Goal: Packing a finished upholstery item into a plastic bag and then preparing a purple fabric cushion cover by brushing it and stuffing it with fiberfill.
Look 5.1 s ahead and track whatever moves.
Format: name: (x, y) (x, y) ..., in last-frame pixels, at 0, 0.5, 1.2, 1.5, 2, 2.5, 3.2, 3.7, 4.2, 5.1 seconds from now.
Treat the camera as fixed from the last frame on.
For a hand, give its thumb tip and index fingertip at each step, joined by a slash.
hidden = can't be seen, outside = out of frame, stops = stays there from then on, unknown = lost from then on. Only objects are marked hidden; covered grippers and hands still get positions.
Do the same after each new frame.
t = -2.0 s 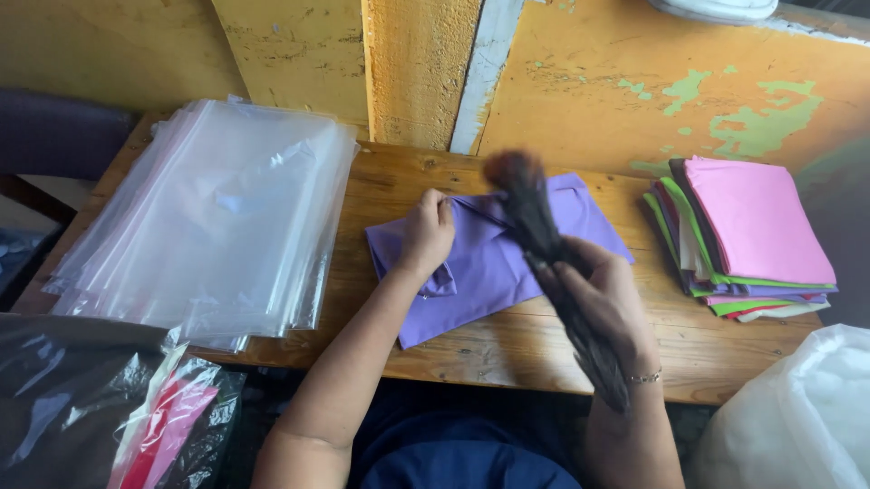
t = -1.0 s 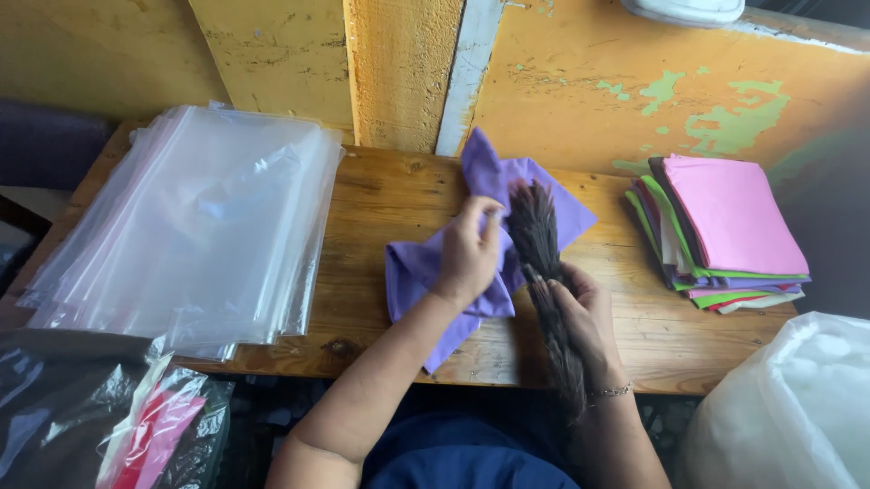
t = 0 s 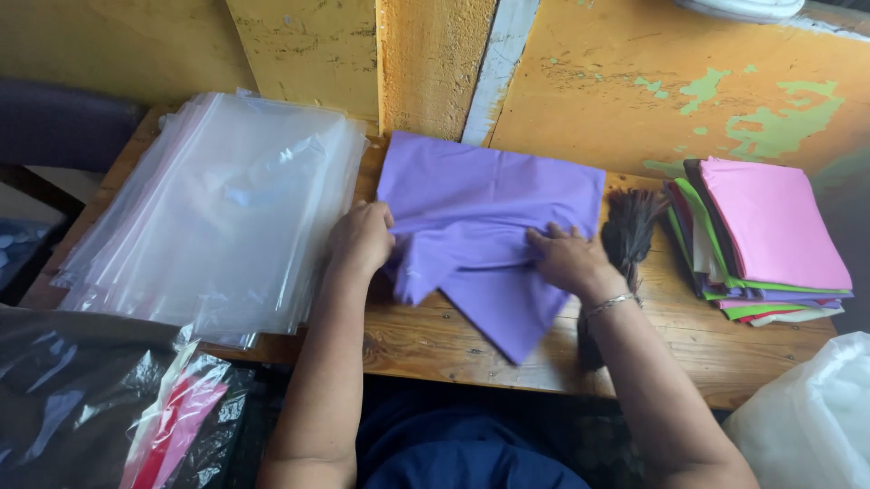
purple fabric cushion cover: (489, 234) (493, 246) (481, 230) (476, 224) (483, 242) (490, 259) (494, 222) stops
left hand: (380, 238)/(389, 231) (460, 259)/(444, 229) (441, 231)/(421, 200) (458, 257)/(443, 227) (465, 262)/(448, 223) (452, 253)/(427, 214) (449, 235)/(433, 203) (442, 237)/(431, 207) stops
right hand: (532, 260)/(532, 235) (494, 235)/(513, 208) (519, 260)/(535, 232) (531, 301)/(538, 288) (563, 253)/(571, 237) (500, 228)/(512, 200) (475, 219)/(493, 190) (473, 263)/(490, 235) (417, 310)/(429, 302) (661, 251)/(667, 259)

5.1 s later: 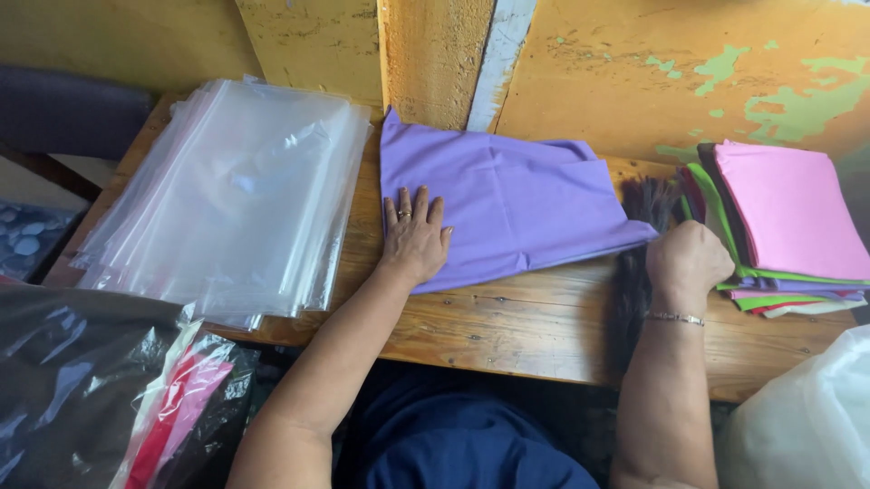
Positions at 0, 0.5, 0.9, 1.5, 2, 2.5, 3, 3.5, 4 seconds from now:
purple fabric cushion cover: (503, 206) (494, 210) (497, 247) (502, 249) (502, 249) (502, 249) (502, 249) (502, 249) (509, 251)
dark feather duster: (636, 265) (653, 270) (519, 227) (602, 235) (548, 214) (472, 236) (533, 231) (615, 252) (497, 212)
left hand: (450, 228)/(439, 198) (502, 288)/(510, 262) (511, 325)/(504, 316) (462, 262)/(447, 225) (461, 264)/(446, 226) (466, 269)/(452, 234) (468, 268)/(454, 227) (468, 269)/(453, 228) (468, 276)/(455, 231)
right hand: (671, 241)/(678, 250) (649, 272)/(657, 272) (526, 248)/(530, 212) (609, 238)/(617, 221) (559, 228)/(552, 208) (489, 270)/(481, 241) (544, 256)/(541, 232) (616, 255)/(619, 250) (513, 224)/(503, 208)

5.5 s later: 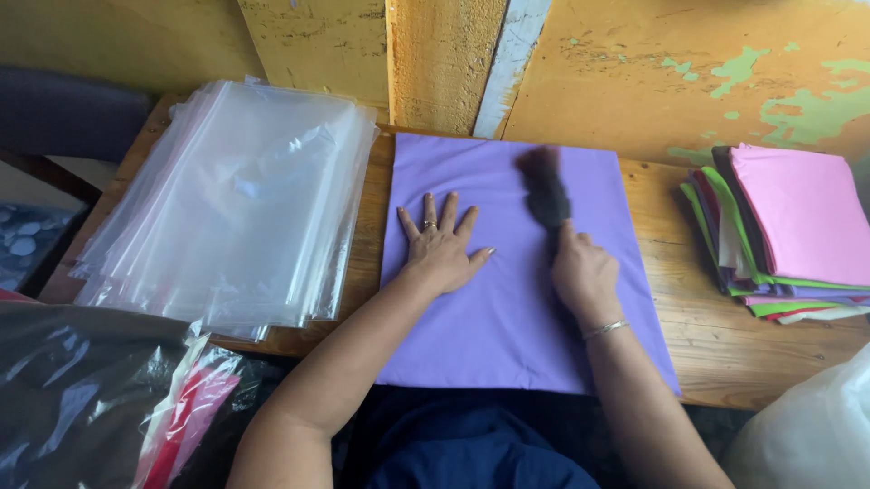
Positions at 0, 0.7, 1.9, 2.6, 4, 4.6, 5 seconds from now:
purple fabric cushion cover: (517, 258) (502, 234) (499, 230) (494, 229) (508, 212) (516, 252) (518, 235)
dark feather duster: (559, 244) (648, 256) (676, 234) stops
left hand: (488, 249)/(472, 209) (465, 222)/(452, 188) (518, 342)/(515, 331) (509, 270)/(503, 259) (451, 218)/(452, 211) (463, 233)/(472, 238) (499, 247)/(487, 222)
right hand: (572, 253)/(567, 230) (642, 257)/(647, 253) (537, 332)/(541, 316) (598, 289)/(607, 293) (525, 247)/(523, 202) (586, 214)/(580, 220) (579, 182)/(569, 191)

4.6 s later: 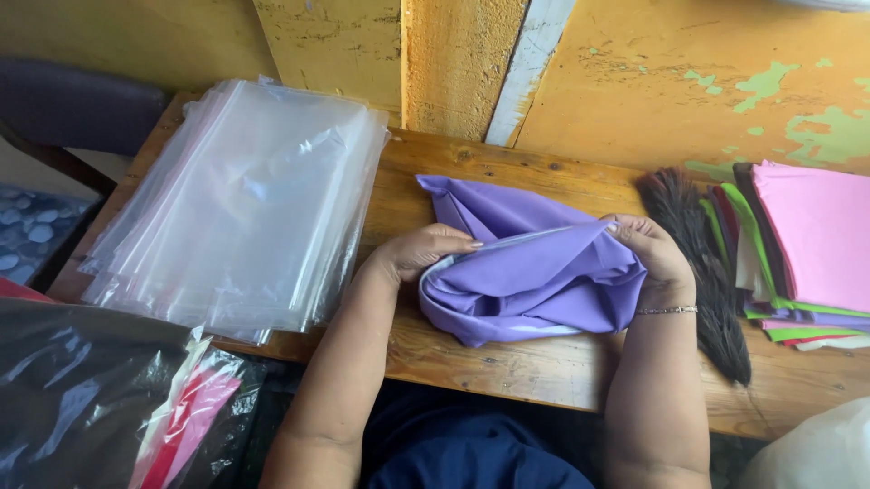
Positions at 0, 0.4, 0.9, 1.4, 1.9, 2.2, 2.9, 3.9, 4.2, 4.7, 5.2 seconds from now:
purple fabric cushion cover: (527, 265) (530, 248) (518, 230) (511, 220) (518, 200) (502, 209) (525, 197) (520, 221) (524, 226) (521, 232) (521, 233)
left hand: (474, 243)/(483, 249) (510, 259)/(499, 233) (470, 214)/(478, 211) (460, 185)/(468, 190) (443, 169)/(453, 175) (436, 167)/(441, 171) (450, 209)/(424, 180) (505, 248)/(497, 231) (482, 248)/(478, 237) (462, 212)/(453, 207) (475, 226)/(458, 220)
right hand: (601, 230)/(595, 236) (595, 197)/(584, 205) (606, 228)/(601, 222) (485, 288)/(502, 244) (572, 216)/(589, 224) (499, 305)/(513, 252) (638, 199)/(639, 206) (578, 238)/(587, 208) (622, 214)/(613, 218) (618, 206)/(616, 208) (606, 215)/(638, 189)

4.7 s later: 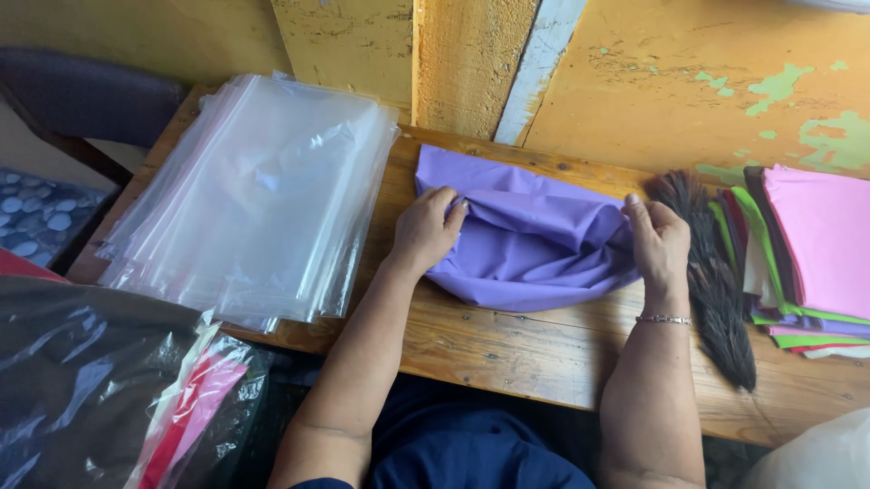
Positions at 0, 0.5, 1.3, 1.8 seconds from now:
left hand: (469, 209)/(460, 204) (481, 224)/(464, 217) (492, 233)/(488, 202) (498, 248)/(501, 220)
right hand: (626, 207)/(624, 209) (613, 216)/(646, 191) (494, 297)/(499, 264) (527, 285)/(542, 267)

